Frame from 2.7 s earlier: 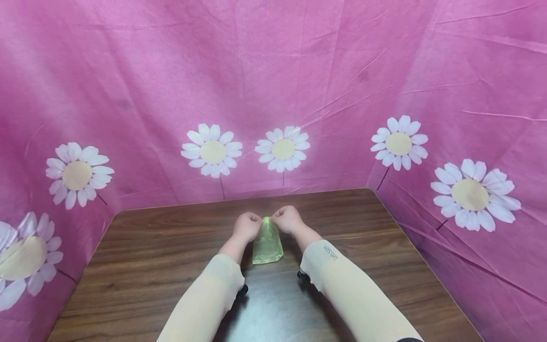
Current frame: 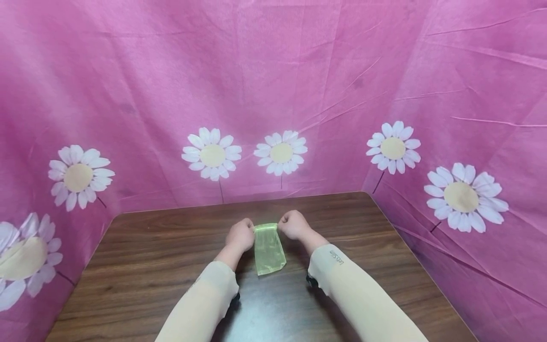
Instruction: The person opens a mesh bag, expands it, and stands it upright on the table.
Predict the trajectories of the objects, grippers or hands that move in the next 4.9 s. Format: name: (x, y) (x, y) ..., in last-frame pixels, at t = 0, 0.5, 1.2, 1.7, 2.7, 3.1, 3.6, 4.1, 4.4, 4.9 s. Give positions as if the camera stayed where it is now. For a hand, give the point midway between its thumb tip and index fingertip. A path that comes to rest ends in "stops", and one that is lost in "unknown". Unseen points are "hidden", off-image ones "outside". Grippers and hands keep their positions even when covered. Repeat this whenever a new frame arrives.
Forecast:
green mesh drawstring bag: (268, 250) (273, 252) (271, 250) (270, 250) (273, 252) (273, 252) (276, 251) (272, 247) (271, 244) (269, 235)
left hand: (255, 232) (257, 235) (260, 230) (274, 228) (269, 233) (268, 234) (271, 236) (269, 225) (266, 221) (264, 229)
right hand: (288, 230) (292, 232) (281, 230) (282, 236) (285, 235) (287, 235) (287, 235) (288, 228) (289, 224) (290, 219)

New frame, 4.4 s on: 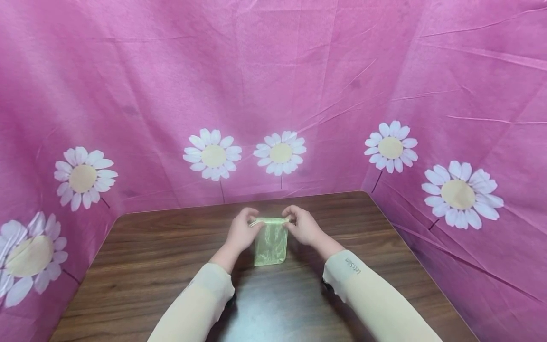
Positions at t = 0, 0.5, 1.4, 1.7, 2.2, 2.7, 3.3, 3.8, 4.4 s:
green mesh drawstring bag: (271, 242) (269, 234) (271, 225) (271, 223) (273, 220) (272, 215) (271, 213) (269, 224) (269, 220)

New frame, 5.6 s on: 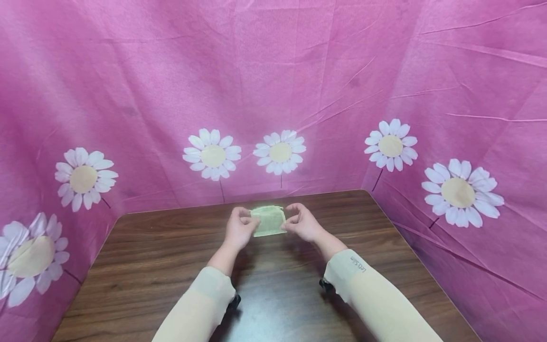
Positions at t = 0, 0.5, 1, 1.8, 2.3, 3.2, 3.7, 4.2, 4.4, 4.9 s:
green mesh drawstring bag: (268, 220) (271, 220) (271, 222) (271, 228) (269, 230) (272, 231) (271, 232) (275, 235) stops
left hand: (259, 218) (263, 223) (267, 221) (270, 217) (275, 215) (277, 219) (275, 220) (280, 222) (279, 221) (268, 226)
right hand: (289, 220) (289, 218) (290, 218) (286, 214) (277, 218) (282, 221) (281, 220) (285, 223) (283, 223) (288, 226)

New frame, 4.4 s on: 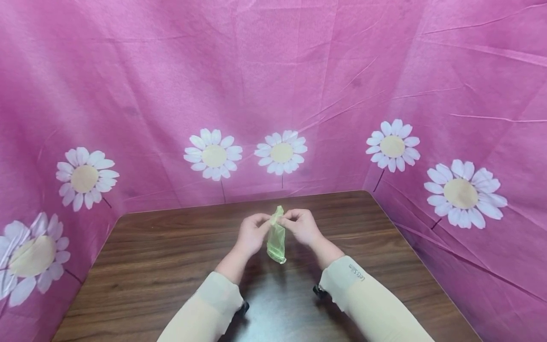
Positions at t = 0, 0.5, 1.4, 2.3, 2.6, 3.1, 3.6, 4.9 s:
left hand: (280, 221) (269, 226) (272, 227) (273, 229) (270, 230) stops

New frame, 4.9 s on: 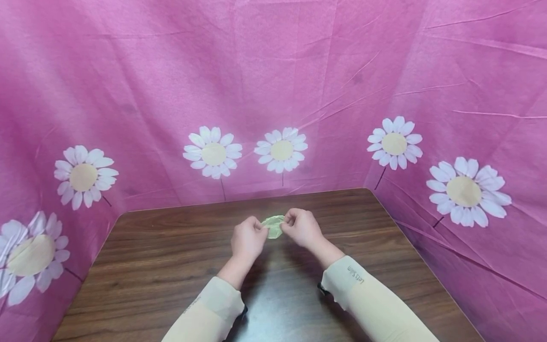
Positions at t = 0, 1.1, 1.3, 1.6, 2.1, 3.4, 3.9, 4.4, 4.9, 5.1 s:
green mesh drawstring bag: (273, 227) (273, 224) (273, 223) (273, 224) (274, 218) (274, 214) (272, 212) stops

